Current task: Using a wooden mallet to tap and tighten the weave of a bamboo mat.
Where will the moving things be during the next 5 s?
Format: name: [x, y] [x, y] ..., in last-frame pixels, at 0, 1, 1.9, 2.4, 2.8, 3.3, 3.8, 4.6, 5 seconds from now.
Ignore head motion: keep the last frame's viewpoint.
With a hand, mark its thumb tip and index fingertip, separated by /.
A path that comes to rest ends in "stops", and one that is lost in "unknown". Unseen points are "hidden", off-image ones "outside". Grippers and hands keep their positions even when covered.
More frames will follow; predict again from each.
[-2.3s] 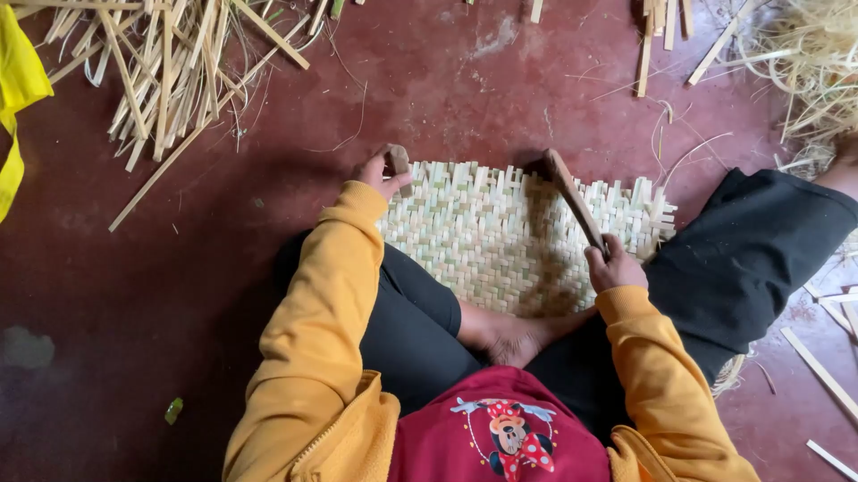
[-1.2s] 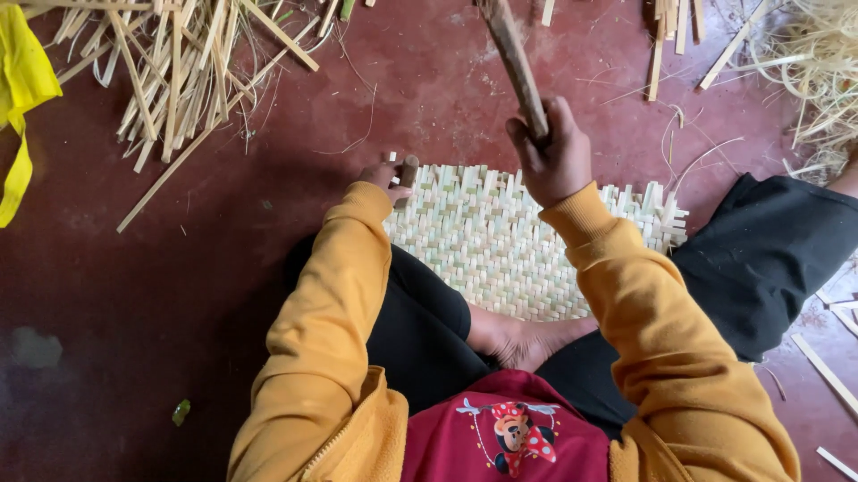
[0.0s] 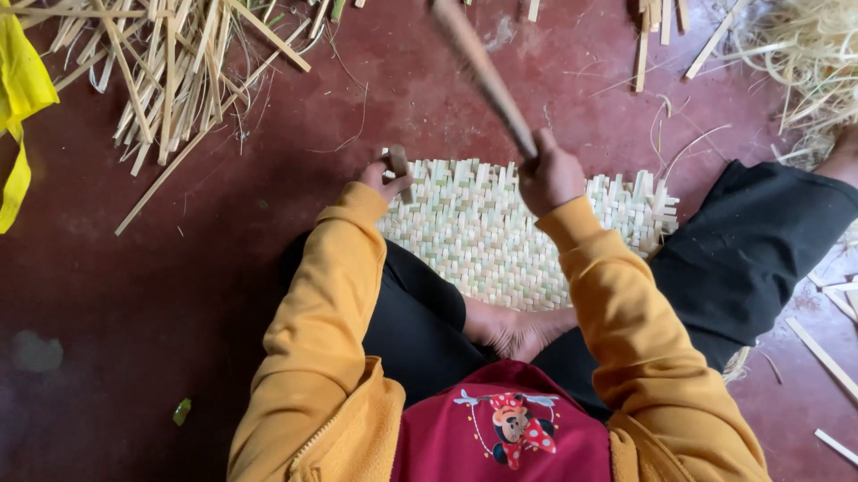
long wooden mallet: [485, 78] [454, 165] [506, 109] [583, 72] [679, 78] [502, 167] [514, 157] [530, 173] [524, 175]
short wooden peg: [399, 170] [416, 181] [444, 178] [452, 168] [461, 180] [463, 185] [461, 179] [493, 185] [491, 189]
left hand: [412, 181]/[400, 169] [431, 193]/[416, 182] [449, 195]/[440, 175] [461, 177]/[449, 169] [469, 188]/[456, 182] [472, 198]/[458, 188] [468, 193]/[458, 183] [498, 199]/[491, 183] [498, 202]/[489, 188]
right hand: [528, 162]/[530, 149] [519, 203]/[519, 191] [558, 177]/[565, 160] [576, 174]/[583, 164] [623, 151]/[636, 135] [571, 204]/[571, 187] [575, 207]/[578, 198] [597, 215]/[596, 210] [585, 220]/[586, 215]

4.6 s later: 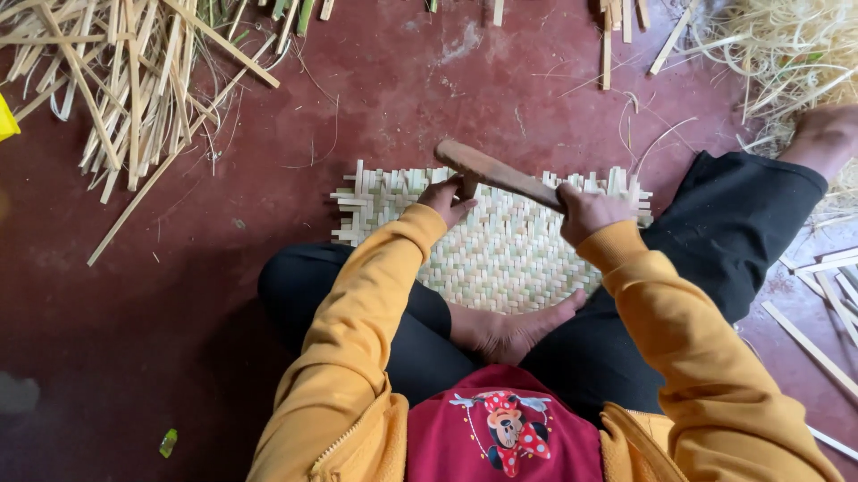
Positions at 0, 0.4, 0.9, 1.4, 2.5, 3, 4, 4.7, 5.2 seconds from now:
long wooden mallet: [501, 175] [496, 178] [661, 99] [723, 89] [519, 179] [628, 128] [556, 157] [856, 98] [640, 89]
short wooden peg: [468, 190] [466, 194] [485, 192] [488, 195] [491, 195] [506, 190] [506, 195] [529, 195] [529, 196]
left hand: [474, 203]/[466, 189] [474, 206]/[464, 193] [489, 206]/[478, 203] [494, 208]/[485, 191] [496, 212]/[488, 197] [513, 204]/[500, 186] [515, 214]/[503, 195] [529, 213]/[524, 195] [533, 217]/[527, 194]
right hand: [569, 211]/[568, 206] [559, 217]/[559, 212] [642, 187]/[669, 145] [668, 146]/[717, 102] [579, 218]/[565, 186] [644, 210]/[666, 166] [621, 204]/[620, 185] [775, 139]/[821, 98] [686, 165]/[699, 151]

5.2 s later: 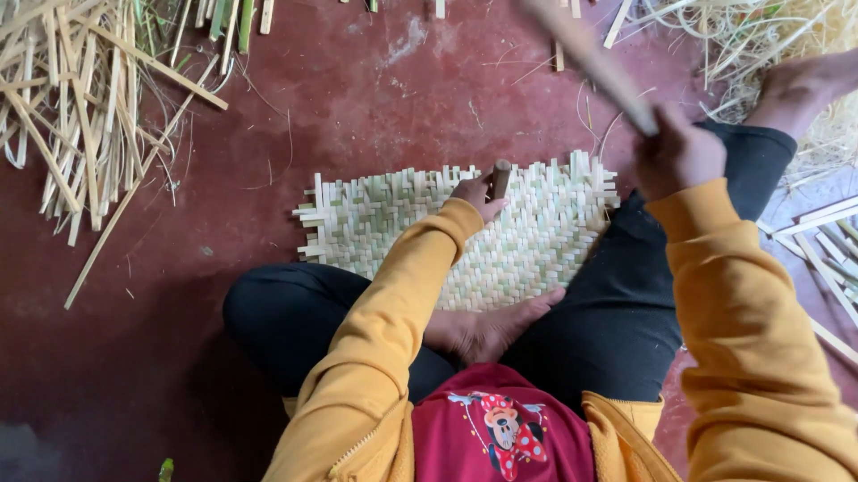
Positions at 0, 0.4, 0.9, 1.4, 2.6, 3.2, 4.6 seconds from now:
long wooden mallet: [590, 60] [572, 93] [593, 94] [647, 79] [753, 63] [556, 160] [578, 147]
short wooden peg: [499, 182] [501, 182] [478, 182] [480, 183] [527, 179] [526, 183] [540, 176]
left hand: [505, 202]/[496, 179] [505, 203]/[497, 182] [486, 197]/[475, 181] [486, 202]/[480, 180] [530, 195]/[525, 175] [527, 198]/[525, 187] [548, 193]/[539, 186]
right hand: [645, 132]/[656, 117] [629, 163]/[632, 147] [631, 171]/[640, 155] [627, 147]/[623, 124] [709, 119]/[723, 108] [629, 175]/[644, 170] [671, 175]/[676, 169]

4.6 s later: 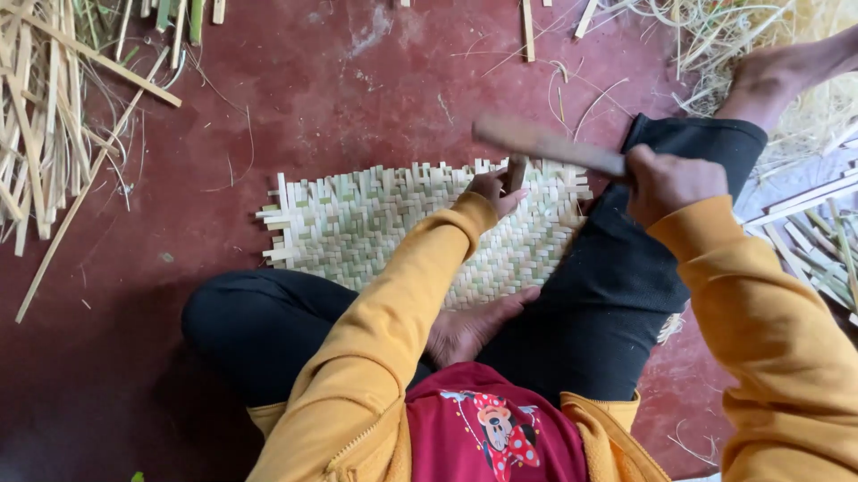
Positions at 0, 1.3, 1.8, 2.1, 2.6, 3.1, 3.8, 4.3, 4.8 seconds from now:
long wooden mallet: [552, 147] [585, 148] [633, 117] [856, 52] [625, 148] [485, 273] [481, 258] [473, 236] [454, 225]
short wooden peg: [515, 175] [545, 175] [548, 175] [563, 177] [561, 178] [229, 192] [279, 168] [303, 181] [302, 188]
left hand: [524, 193]/[515, 186] [548, 194]/[541, 182] [556, 193]/[546, 181] [567, 195]/[562, 183] [567, 197]/[560, 175] [245, 183]/[235, 188] [291, 164]/[276, 160] [318, 191]/[296, 184] [322, 199]/[296, 188]
right hand: [643, 175]/[647, 170] [677, 176]/[678, 169] [704, 188]/[711, 184] [816, 140]/[828, 121] [681, 218]/[692, 212] [495, 320]/[498, 299] [491, 308]/[496, 299] [479, 290]/[486, 276] [458, 287]/[473, 252]

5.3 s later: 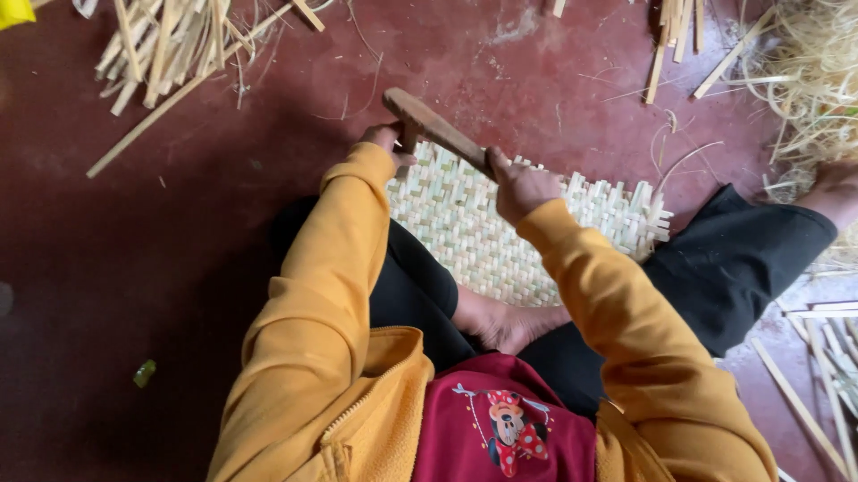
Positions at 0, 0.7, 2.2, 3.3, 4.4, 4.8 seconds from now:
long wooden mallet: [440, 133] [592, 90] [532, 172] [533, 71] [459, 121] [524, 93]
short wooden peg: [408, 142] [377, 143] [408, 148] [411, 146] [406, 144] [427, 149]
left hand: [417, 165]/[404, 145] [408, 143]/[393, 136] [426, 175]/[397, 156] [424, 172]/[401, 151] [420, 172]/[404, 157] [438, 168]/[421, 160]
right hand: [505, 184]/[492, 147] [536, 187]/[542, 175] [524, 239]/[529, 225] [518, 144]/[530, 131] [509, 191]/[514, 180] [527, 197]/[531, 182]

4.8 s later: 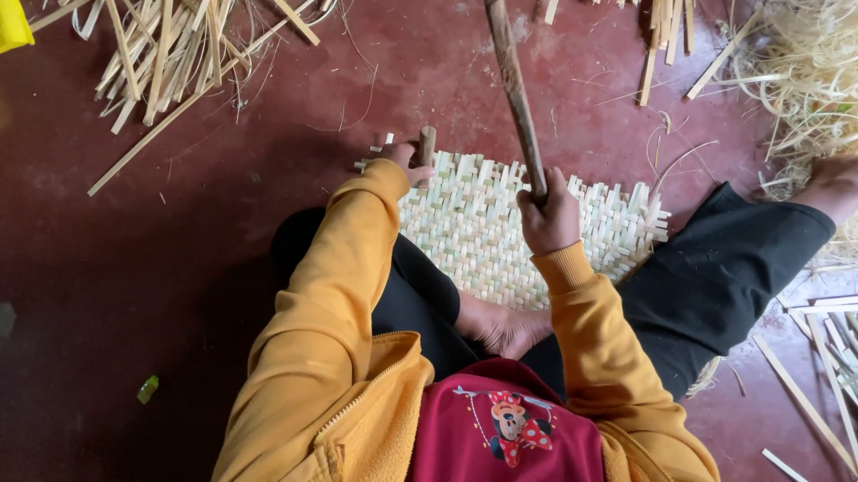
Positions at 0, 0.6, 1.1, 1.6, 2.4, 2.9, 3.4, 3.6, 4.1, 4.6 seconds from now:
long wooden mallet: [516, 96] [529, 83] [463, 151] [611, 90] [492, 83] [530, 78] [519, 78] [439, 123] [497, 118] [557, 77]
short wooden peg: [425, 154] [431, 159] [430, 166] [425, 160] [427, 163] [403, 154] [401, 160] [399, 158] [411, 151] [425, 165]
left hand: [437, 173]/[420, 165] [440, 181]/[428, 170] [432, 181]/[426, 172] [440, 184]/[419, 172] [436, 187]/[424, 172] [415, 177]/[404, 166] [406, 186]/[392, 171] [407, 187]/[398, 169] [421, 168]/[408, 157] [438, 184]/[419, 170]
right hand: [523, 197]/[526, 183] [537, 167]/[545, 151] [523, 200]/[523, 193] [577, 175]/[581, 162] [537, 174]/[546, 163] [551, 173]/[556, 162] [521, 164]/[524, 149] [506, 185]/[510, 172] [524, 205]/[526, 196] [555, 164]/[560, 154]

